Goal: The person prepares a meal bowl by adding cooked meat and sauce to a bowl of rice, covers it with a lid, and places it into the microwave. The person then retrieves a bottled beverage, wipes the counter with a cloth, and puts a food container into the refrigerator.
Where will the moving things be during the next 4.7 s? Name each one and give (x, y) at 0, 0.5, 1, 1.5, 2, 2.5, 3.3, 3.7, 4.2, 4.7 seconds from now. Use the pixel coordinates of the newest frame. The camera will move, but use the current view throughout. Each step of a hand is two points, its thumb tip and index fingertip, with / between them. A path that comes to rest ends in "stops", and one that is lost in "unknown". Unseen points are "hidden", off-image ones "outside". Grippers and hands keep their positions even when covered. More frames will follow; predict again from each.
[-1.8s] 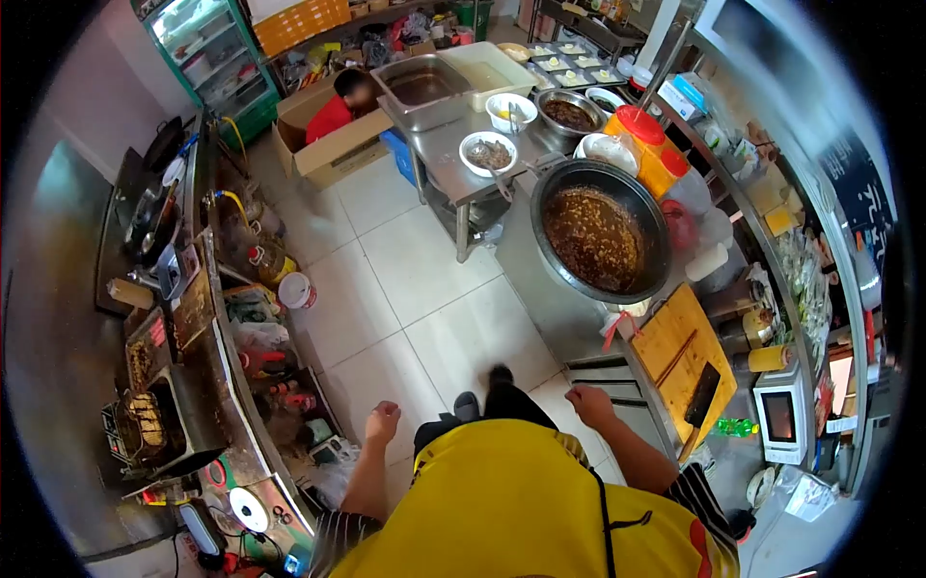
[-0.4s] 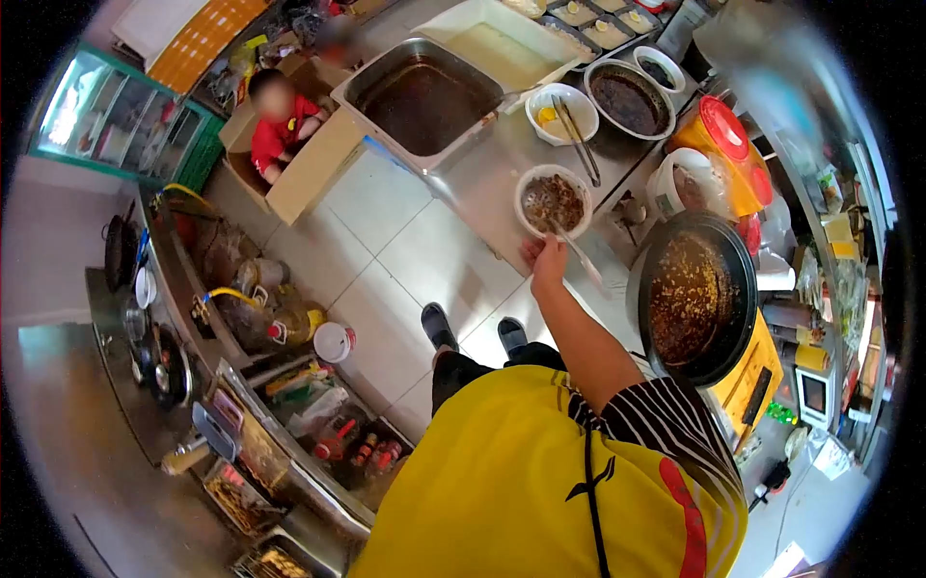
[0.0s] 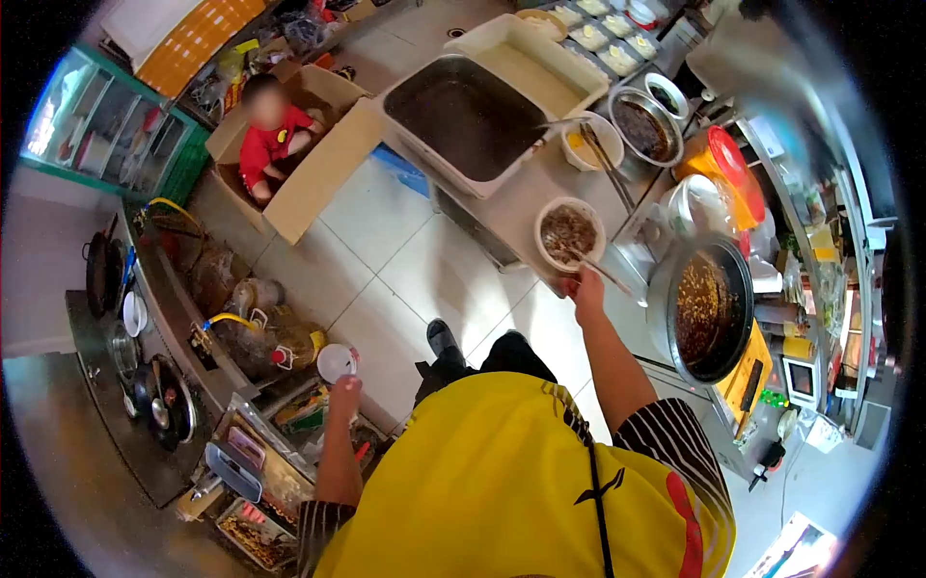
left hand: (358, 382)/(358, 383) (365, 379)/(363, 383) (334, 345)/(328, 349) (355, 307)/(349, 307) (415, 337)/(404, 332) (575, 395)/(566, 386) (628, 382)/(621, 377) (619, 453)/(611, 454) (639, 498)/(628, 499) (644, 498)/(633, 497)
right hand: (583, 266)/(573, 267) (556, 347)/(561, 355) (542, 307)/(546, 316) (555, 409)/(555, 415) (556, 487)/(551, 490) (603, 529)/(598, 530) (705, 489)/(705, 491) (749, 445)/(750, 442) stops

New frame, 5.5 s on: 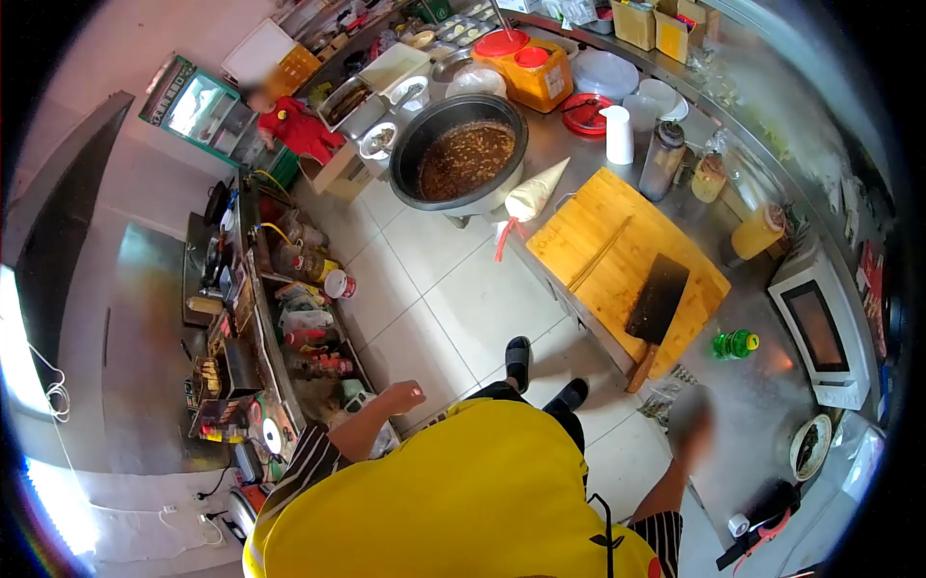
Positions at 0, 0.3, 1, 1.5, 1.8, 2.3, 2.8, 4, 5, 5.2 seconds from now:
checkered cleaning cloth: (668, 399) (669, 399) (676, 403) (678, 406) (679, 405) (680, 405) (670, 399) (676, 418) stops
left hand: (424, 398)/(419, 394) (429, 400)/(424, 395) (441, 390)/(436, 386) (441, 380)/(437, 376) (435, 388)/(432, 385) (451, 393)/(445, 388) (441, 397)/(436, 393) (379, 376)/(376, 381) (128, 306)/(122, 297) (129, 257)/(123, 250)
right hand: (698, 417)/(709, 407) (692, 428)/(700, 422) (693, 441)/(697, 441) (714, 405)/(716, 415) (720, 403)/(720, 414) (706, 415)/(709, 418) (695, 418)/(706, 409) (533, 415)/(540, 416) (146, 212)/(142, 216) (152, 178)/(153, 180)

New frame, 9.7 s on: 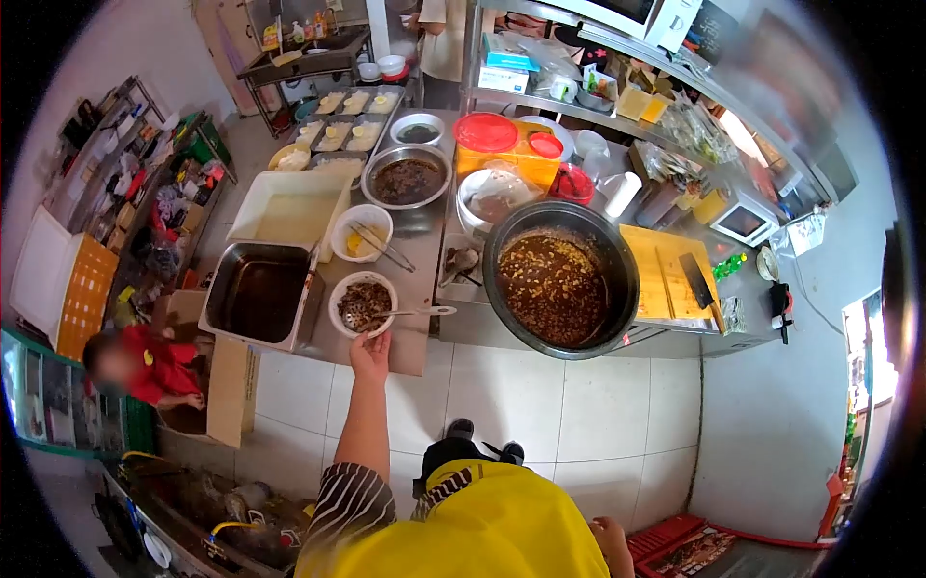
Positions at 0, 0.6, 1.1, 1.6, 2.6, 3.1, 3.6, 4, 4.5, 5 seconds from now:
left hand: (364, 333)/(369, 329) (447, 431)/(442, 442) (482, 512)/(482, 505) (512, 501)/(511, 492) (583, 433)/(578, 432) (687, 394)/(681, 389) (727, 368)/(721, 364) (747, 346)/(742, 344) (745, 311)/(745, 316) (750, 316)/(750, 319)
right hand: (591, 524)/(596, 521) (615, 518)/(613, 519) (646, 505)/(645, 509) (651, 517)/(653, 520) (642, 544)/(636, 549) (721, 492)/(717, 494) (711, 498)/(706, 501) (772, 442)/(769, 445) (750, 452)/(746, 456) (774, 414)/(772, 417)

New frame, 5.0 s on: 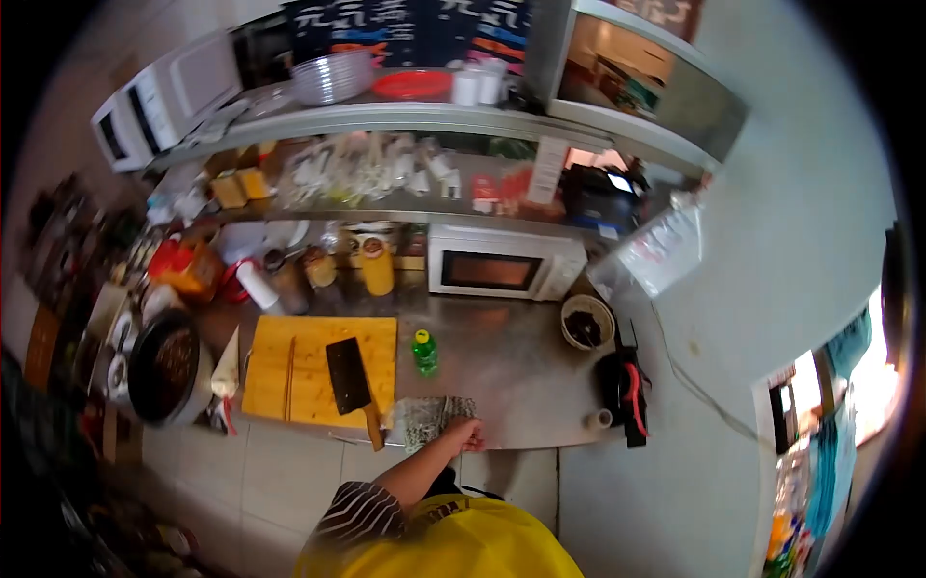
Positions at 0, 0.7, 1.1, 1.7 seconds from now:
left hand: (479, 424)/(481, 430) outside (385, 523)/(381, 520) outside
right hand: (563, 570)/(561, 573) (597, 505)/(598, 505) (556, 562)/(559, 561) (498, 567)/(505, 565)

